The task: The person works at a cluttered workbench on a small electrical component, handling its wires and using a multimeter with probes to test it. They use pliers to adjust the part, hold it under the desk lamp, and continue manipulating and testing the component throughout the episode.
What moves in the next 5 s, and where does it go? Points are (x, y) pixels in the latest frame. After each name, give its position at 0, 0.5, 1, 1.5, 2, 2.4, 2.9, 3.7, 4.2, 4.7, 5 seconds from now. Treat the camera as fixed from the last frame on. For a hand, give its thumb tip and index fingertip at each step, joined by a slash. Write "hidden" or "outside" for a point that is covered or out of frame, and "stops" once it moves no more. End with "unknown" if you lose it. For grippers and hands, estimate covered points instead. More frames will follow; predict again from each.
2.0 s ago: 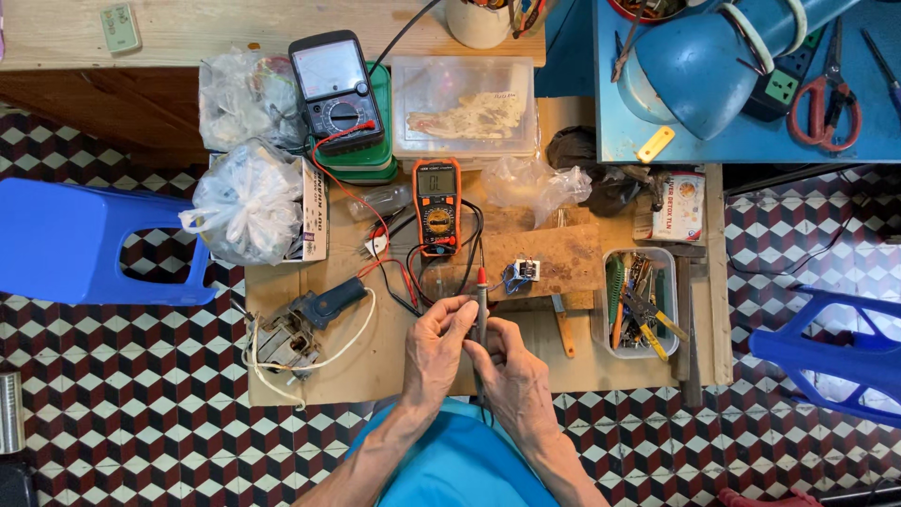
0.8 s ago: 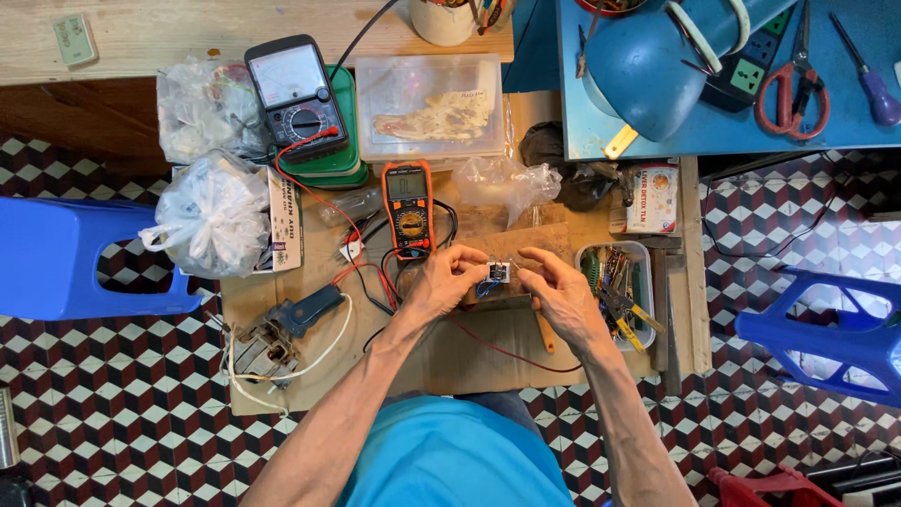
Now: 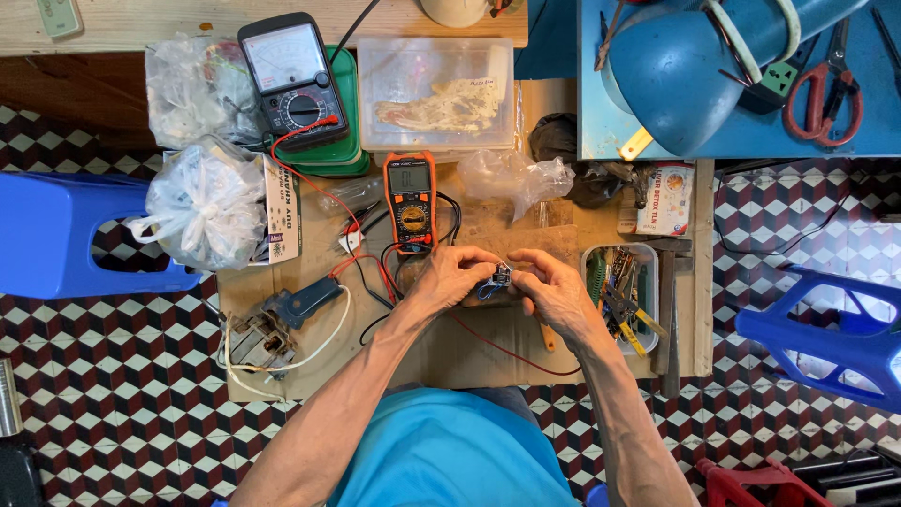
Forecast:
black test lead: (466, 265) (467, 264) (468, 262) (469, 261) (471, 261) (471, 259) (470, 258) (471, 261) (471, 260) (472, 256) (410, 245)
left hand: (490, 267)/(496, 264) (491, 266)/(496, 262) (489, 264)/(496, 261) (490, 264)/(495, 260) (490, 261)/(497, 258) (491, 261)/(497, 258) (491, 260)/(497, 258) (491, 262)/(498, 261) (490, 262)/(497, 261) (492, 257)/(497, 252) (435, 231)/(436, 234)

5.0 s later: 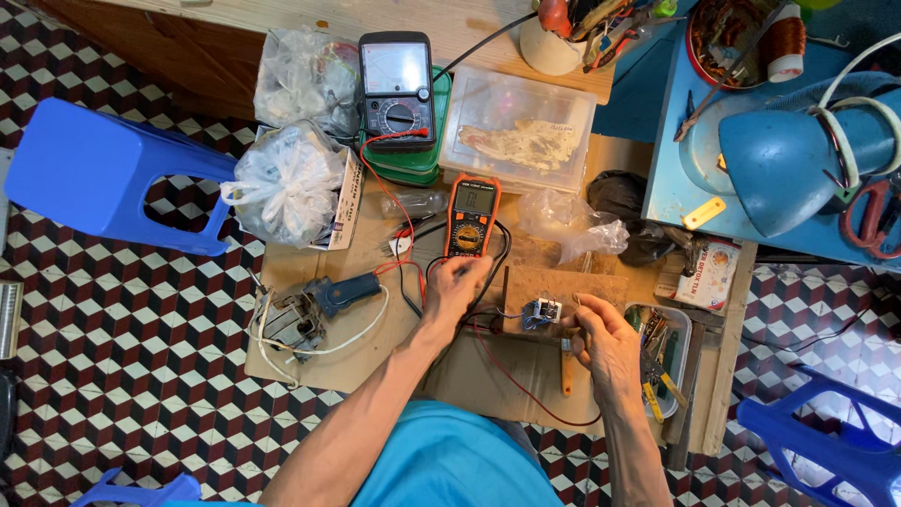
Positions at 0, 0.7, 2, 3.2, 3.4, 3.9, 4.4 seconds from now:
black test lead: (462, 270) (446, 243) (469, 271) (521, 300) stops
left hand: (490, 263)/(487, 266) (474, 227)/(468, 238) (486, 268)/(489, 273) (545, 307)/(542, 302) stops
right hand: (583, 310)/(576, 297) (596, 307)/(586, 300) (590, 312)/(577, 304) (565, 318)/(563, 304) stops

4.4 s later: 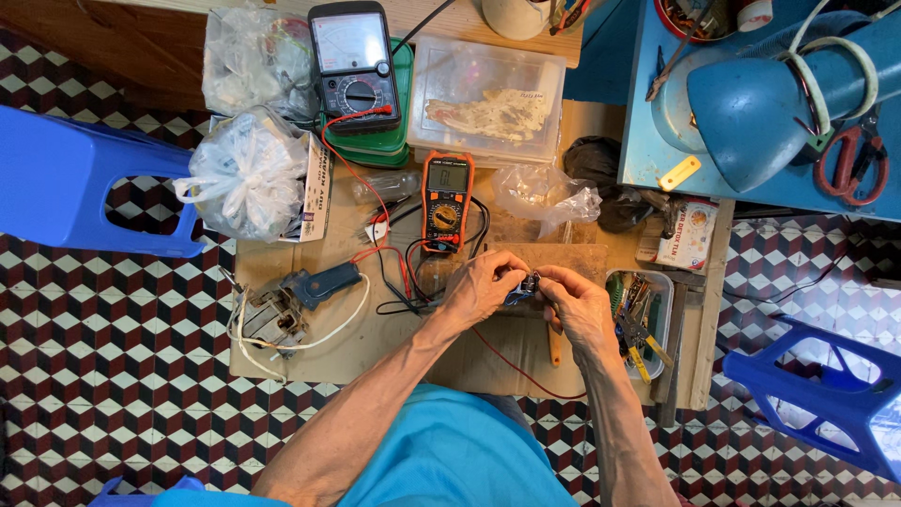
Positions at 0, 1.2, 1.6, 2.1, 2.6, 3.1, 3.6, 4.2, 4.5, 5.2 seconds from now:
red test probe with grey handle: (558, 300) (560, 300) (560, 300) (555, 298) (552, 295) (554, 293) (554, 295) (547, 330) (502, 347) (464, 357)
black test lead: (501, 270) (503, 271) (503, 271) (499, 269) (499, 272) (500, 273) (500, 269) (478, 280) (447, 309) (414, 321)
left hand: (523, 273)/(521, 270) (523, 272)/(522, 270) (524, 271)/(523, 269) (519, 270)/(518, 268) (519, 273)/(518, 271) (520, 275)/(519, 273) (519, 270)/(518, 270) (506, 277)/(506, 276) (474, 307)/(486, 306) (437, 313)/(448, 319)
right hand: (545, 283)/(539, 273) (547, 282)/(542, 271) (549, 281)/(543, 270) (538, 281)/(538, 268) (532, 282)/(537, 270) (533, 282)/(536, 273) (534, 284)/(536, 272) (538, 289)/(525, 284) (494, 311)/(483, 302) (455, 320)/(443, 319)

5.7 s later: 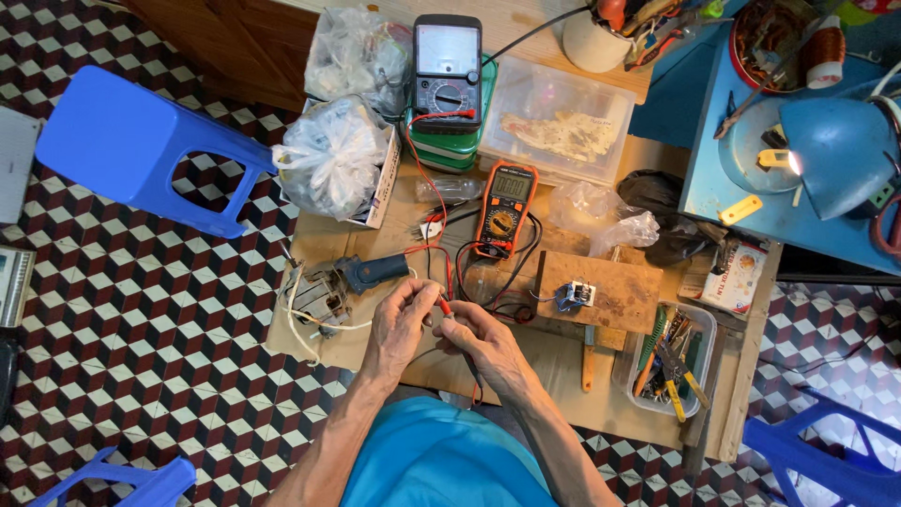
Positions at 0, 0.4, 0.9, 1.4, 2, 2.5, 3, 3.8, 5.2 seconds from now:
red test probe with grey handle: (462, 338) (457, 335) (501, 340) (583, 366) (597, 396) (588, 390) (583, 391) (578, 396) (587, 407)
black test lead: (414, 297) (412, 296) (460, 295) (456, 261) (467, 267) (457, 266) (452, 270) (452, 272) (477, 253)
left hand: (431, 289)/(440, 295) (432, 289)/(442, 294) (484, 289)/(489, 295) (467, 253)/(473, 264) (486, 263)/(484, 269) (478, 257)/(476, 267) (473, 262)/(470, 271) (471, 264)/(469, 276) (499, 241)/(496, 244)
right hand: (450, 324)/(445, 307) (442, 325)/(440, 307) (496, 318)/(489, 298) (591, 341)/(586, 324) (610, 375)/(607, 360) (600, 368)/(595, 354) (593, 368)/(589, 353) (589, 372)/(584, 356) (601, 381)/(593, 369)

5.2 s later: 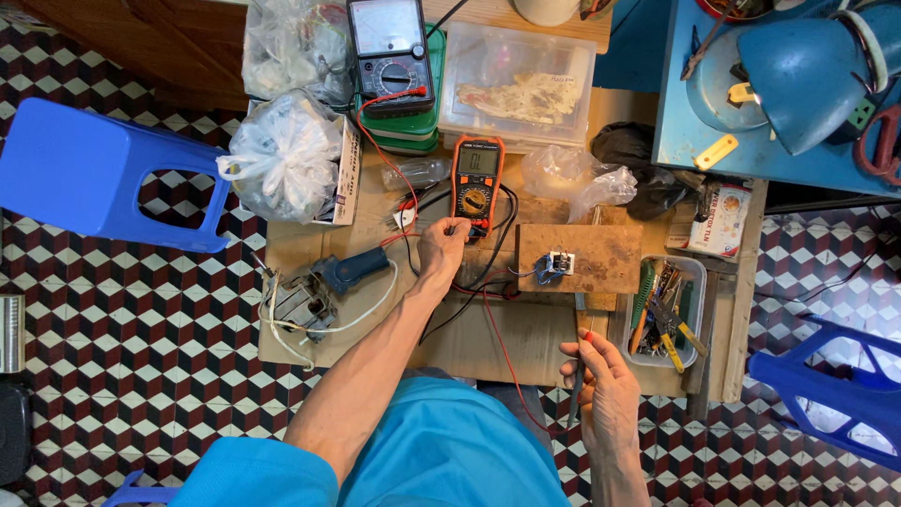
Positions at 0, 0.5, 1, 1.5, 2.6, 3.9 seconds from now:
red test probe with grey handle: (579, 370) (586, 367) (592, 351) (594, 342) (611, 311) (596, 278)
black test lead: (450, 231) (453, 225) (458, 214) (456, 211) (468, 222) (520, 251)
left hand: (471, 215)/(470, 219) (472, 212)/(472, 217) (481, 194)/(478, 204) (475, 190)/(474, 204) (484, 221)/(490, 211) (541, 252)/(536, 253)
right hand: (589, 343)/(581, 332) (595, 341)/(588, 328) (601, 325)/(593, 315) (602, 315)/(592, 305) (616, 288)/(601, 277) (574, 261)/(565, 257)

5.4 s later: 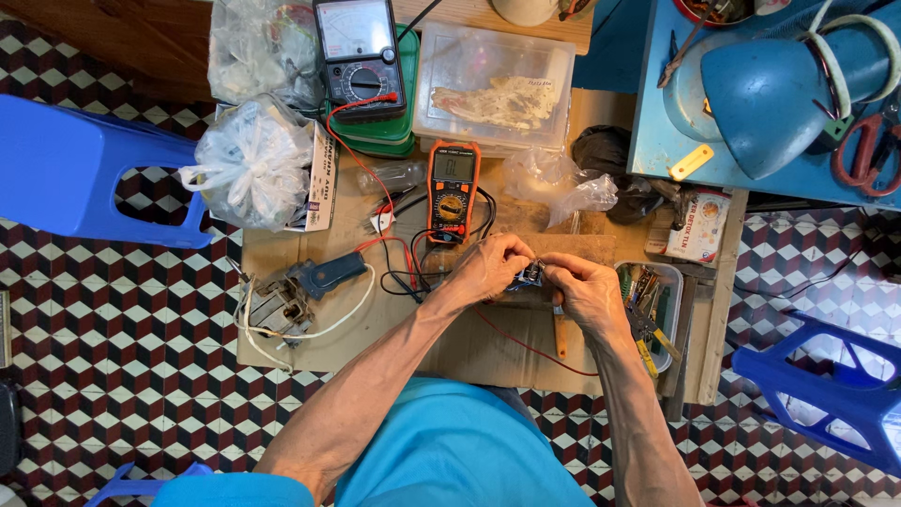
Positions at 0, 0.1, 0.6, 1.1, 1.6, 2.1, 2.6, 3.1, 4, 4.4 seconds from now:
black test lead: (508, 253) (508, 253) (508, 251) (509, 253) (454, 240) (434, 211) (432, 208) (442, 223) (498, 259) (503, 255)
left hand: (526, 259)/(526, 259) (526, 260)/(527, 260) (523, 257)/(526, 254) (523, 258)/(526, 256) (483, 232)/(469, 238) (460, 199)/(445, 214) (457, 199)/(444, 207) (455, 218)/(453, 208) (517, 256)/(522, 253) (524, 264)/(523, 256)
right hand: (550, 270)/(541, 263) (550, 270)/(541, 262) (548, 268)/(540, 259) (548, 269)/(539, 260) (558, 263)/(553, 250) (574, 267)/(567, 259) (574, 267)/(568, 258) (568, 269)/(557, 266) (549, 268)/(542, 261) (547, 268)/(540, 261)

